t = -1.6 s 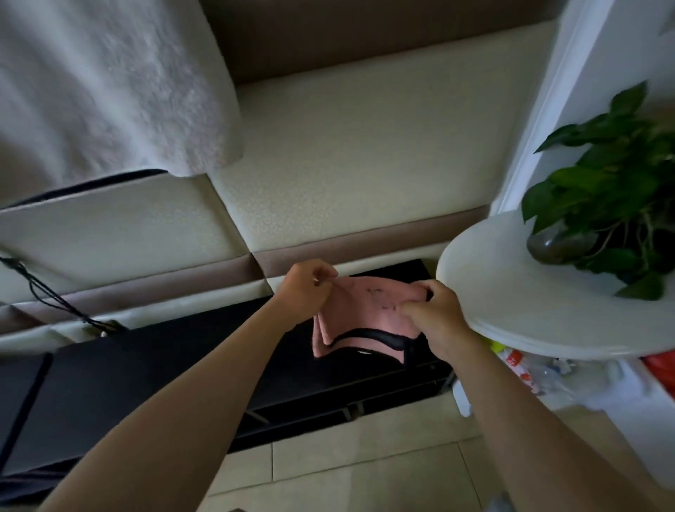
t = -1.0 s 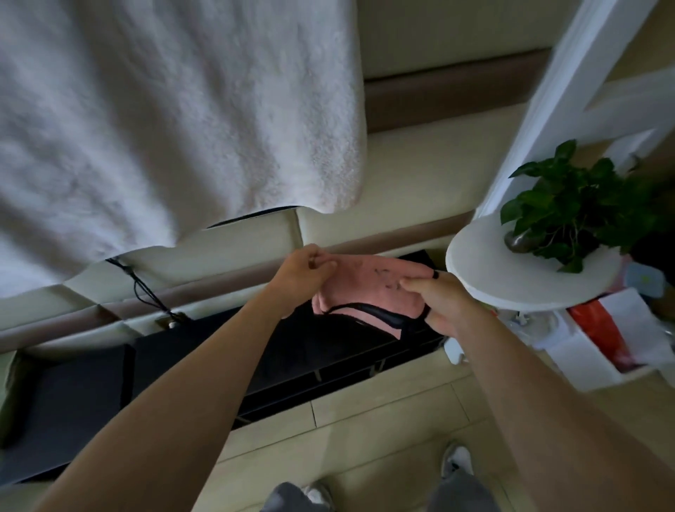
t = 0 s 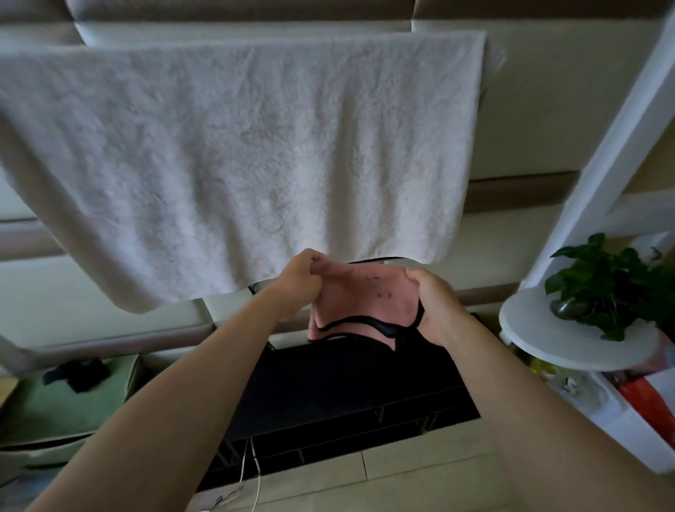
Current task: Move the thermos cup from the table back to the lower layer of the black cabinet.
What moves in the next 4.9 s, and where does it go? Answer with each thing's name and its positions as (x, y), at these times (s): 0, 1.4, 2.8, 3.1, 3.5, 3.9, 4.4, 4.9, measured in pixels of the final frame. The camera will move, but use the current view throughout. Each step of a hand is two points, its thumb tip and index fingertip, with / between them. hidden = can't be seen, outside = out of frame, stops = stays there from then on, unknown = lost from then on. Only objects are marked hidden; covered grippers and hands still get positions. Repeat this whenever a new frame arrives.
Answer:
pink rag with black trim: (364, 302) (140, 336) outside outside outside outside outside outside
left hand: (306, 283)/(327, 265) (57, 323)/(72, 311) outside outside outside outside outside outside
right hand: (402, 271)/(389, 280) (160, 320)/(165, 311) outside outside outside outside outside outside

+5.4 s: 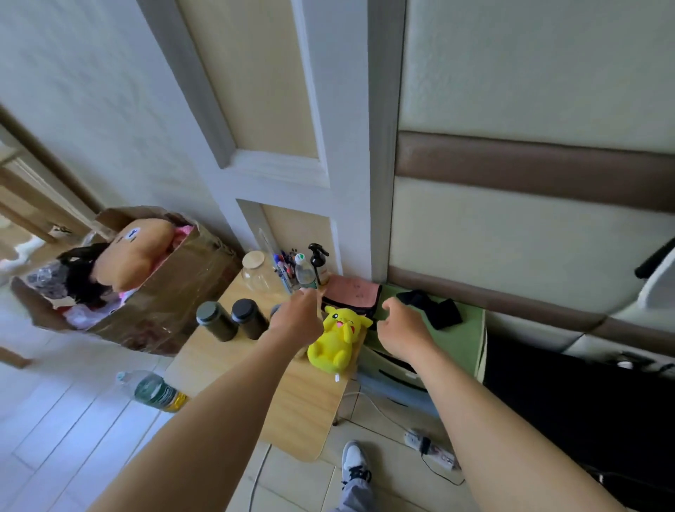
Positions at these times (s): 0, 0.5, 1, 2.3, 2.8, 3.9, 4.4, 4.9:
gray-green thermos cup: (216, 321) (216, 321) hidden (218, 317) (227, 327) (282, 295) (458, 422) outside
black thermos cup: (250, 318) (250, 318) (250, 318) (247, 316) (253, 324) (317, 319) outside outside
left hand: (312, 314)/(313, 299) (264, 322)/(262, 307) (159, 321)/(163, 310) (204, 316)/(203, 291) (214, 328)/(217, 301) (258, 307)/(275, 263) (445, 485)/(474, 403) outside
right hand: (385, 321)/(384, 306) (347, 330)/(351, 308) (236, 324)/(237, 312) (233, 312)/(241, 291) (241, 323)/(240, 298) (286, 325)/(312, 292) outside outside

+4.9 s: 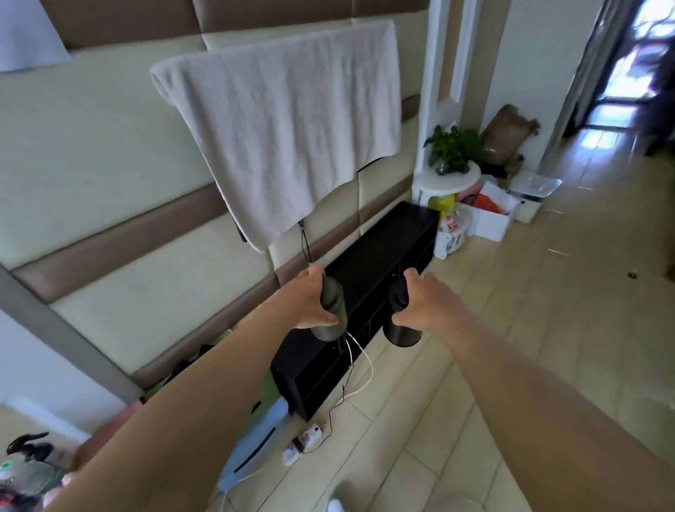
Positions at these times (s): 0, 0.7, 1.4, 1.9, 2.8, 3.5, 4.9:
gray-green thermos cup: (330, 309) (378, 238) (412, 203) (473, 181) (453, 167) (452, 195) (416, 246)
black thermos cup: (401, 314) (432, 257) (460, 220) (512, 198) (478, 175) (459, 201) (420, 243)
left hand: (340, 318)/(323, 276) (385, 255)/(380, 227) (415, 220)/(411, 198) (469, 199)/(462, 181) (451, 184)/(443, 172) (450, 210)/(438, 203) (413, 249)/(398, 251)
right hand: (394, 318)/(406, 280) (430, 262)/(447, 239) (460, 224)/(475, 207) (510, 202)/(517, 188) (478, 180)/(482, 168) (459, 205)/(459, 196) (414, 242)/(416, 235)

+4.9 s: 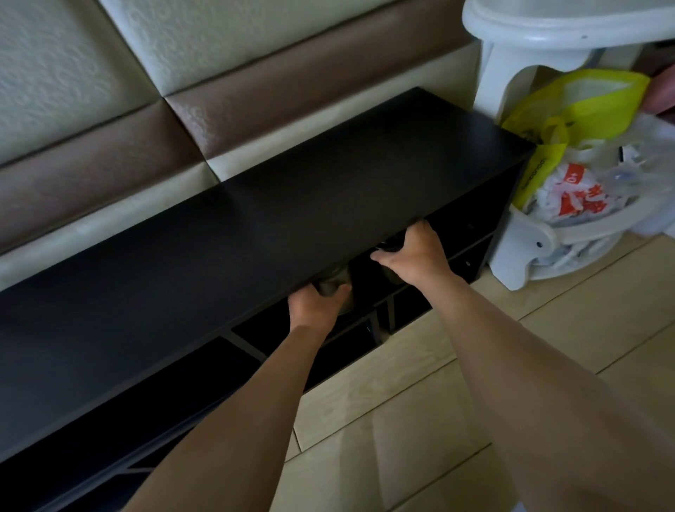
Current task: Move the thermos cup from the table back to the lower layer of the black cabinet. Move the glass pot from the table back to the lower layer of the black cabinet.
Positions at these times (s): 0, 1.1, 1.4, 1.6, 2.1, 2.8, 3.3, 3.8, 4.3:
left hand: (351, 280)/(307, 268) (344, 288)/(302, 278) (352, 309)/(315, 283) (362, 332)/(328, 298) unknown
right hand: (369, 254)/(397, 224) (378, 264)/(412, 243) (401, 284)/(429, 258) (412, 296)/(441, 262) unknown

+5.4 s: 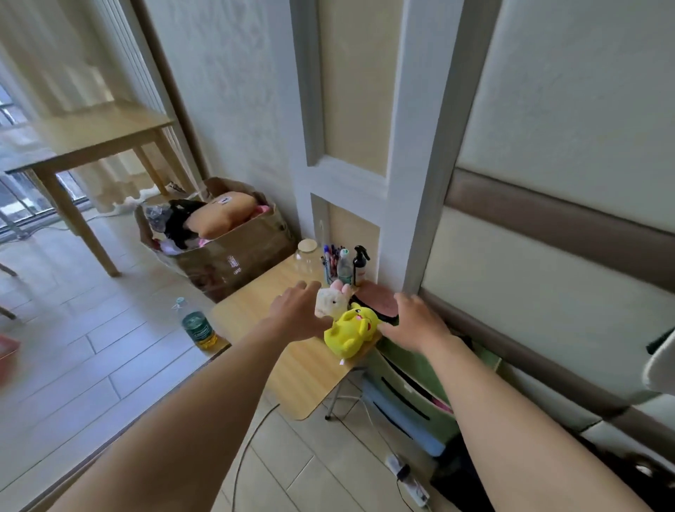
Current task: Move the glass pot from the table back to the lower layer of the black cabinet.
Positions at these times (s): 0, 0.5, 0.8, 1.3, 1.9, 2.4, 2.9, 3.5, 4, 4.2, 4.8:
glass pot with wooden lid: (309, 257) (309, 257) (309, 257) (309, 257) (309, 257) (306, 254) (294, 237) (303, 221) (399, 306) (456, 372) (552, 498)
left hand: (334, 319)/(319, 283) (277, 288)/(272, 257) (262, 274)/(258, 249) (271, 254)/(267, 240) (285, 254)/(285, 245) (293, 256)/(295, 245) (283, 227)/(282, 230) (299, 203)/(294, 213) (405, 275)/(393, 284) (470, 336)/(451, 341) (561, 449)/(549, 454)
right hand: (376, 323)/(396, 298) (312, 291)/(334, 275) (303, 275)/(321, 266) (294, 260)/(308, 259) (300, 259)/(307, 261) (305, 261)/(306, 267) (294, 243)/(293, 248) (308, 232)/(310, 241) (410, 332)/(403, 339) (475, 417)/(466, 427) outside

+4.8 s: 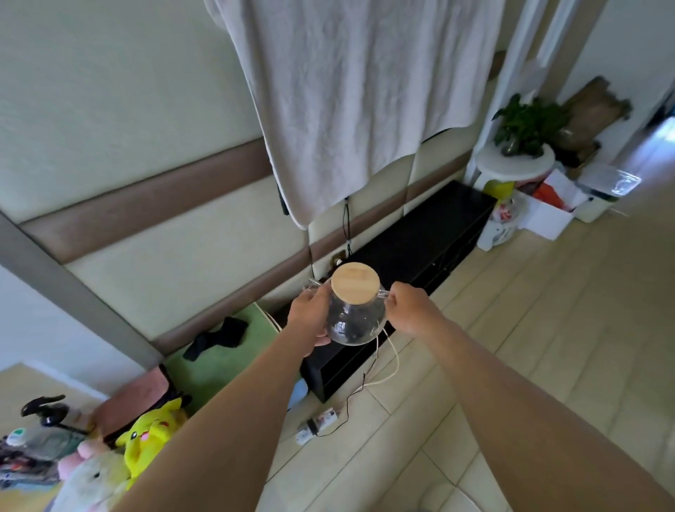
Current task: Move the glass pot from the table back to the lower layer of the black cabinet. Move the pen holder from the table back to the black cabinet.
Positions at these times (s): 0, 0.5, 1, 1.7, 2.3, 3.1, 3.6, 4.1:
glass pot with wooden lid: (354, 304) (391, 297) (381, 353) (350, 357) (341, 352) (349, 350) (349, 350) hidden
left hand: (331, 284)/(331, 294) (368, 282)/(366, 295) (364, 347)/(366, 353) (336, 354)/(331, 351) (330, 351)/(325, 351) (350, 358)/(334, 353) (363, 356)/(350, 341) (327, 337)/(308, 319)
right hand: (390, 297)/(393, 307) (418, 288)/(419, 299) (397, 342)/(399, 349) (362, 349)/(366, 357) (351, 347)/(349, 349) (363, 352)/(365, 342) (392, 350)/(393, 341) (357, 328)/(356, 307)

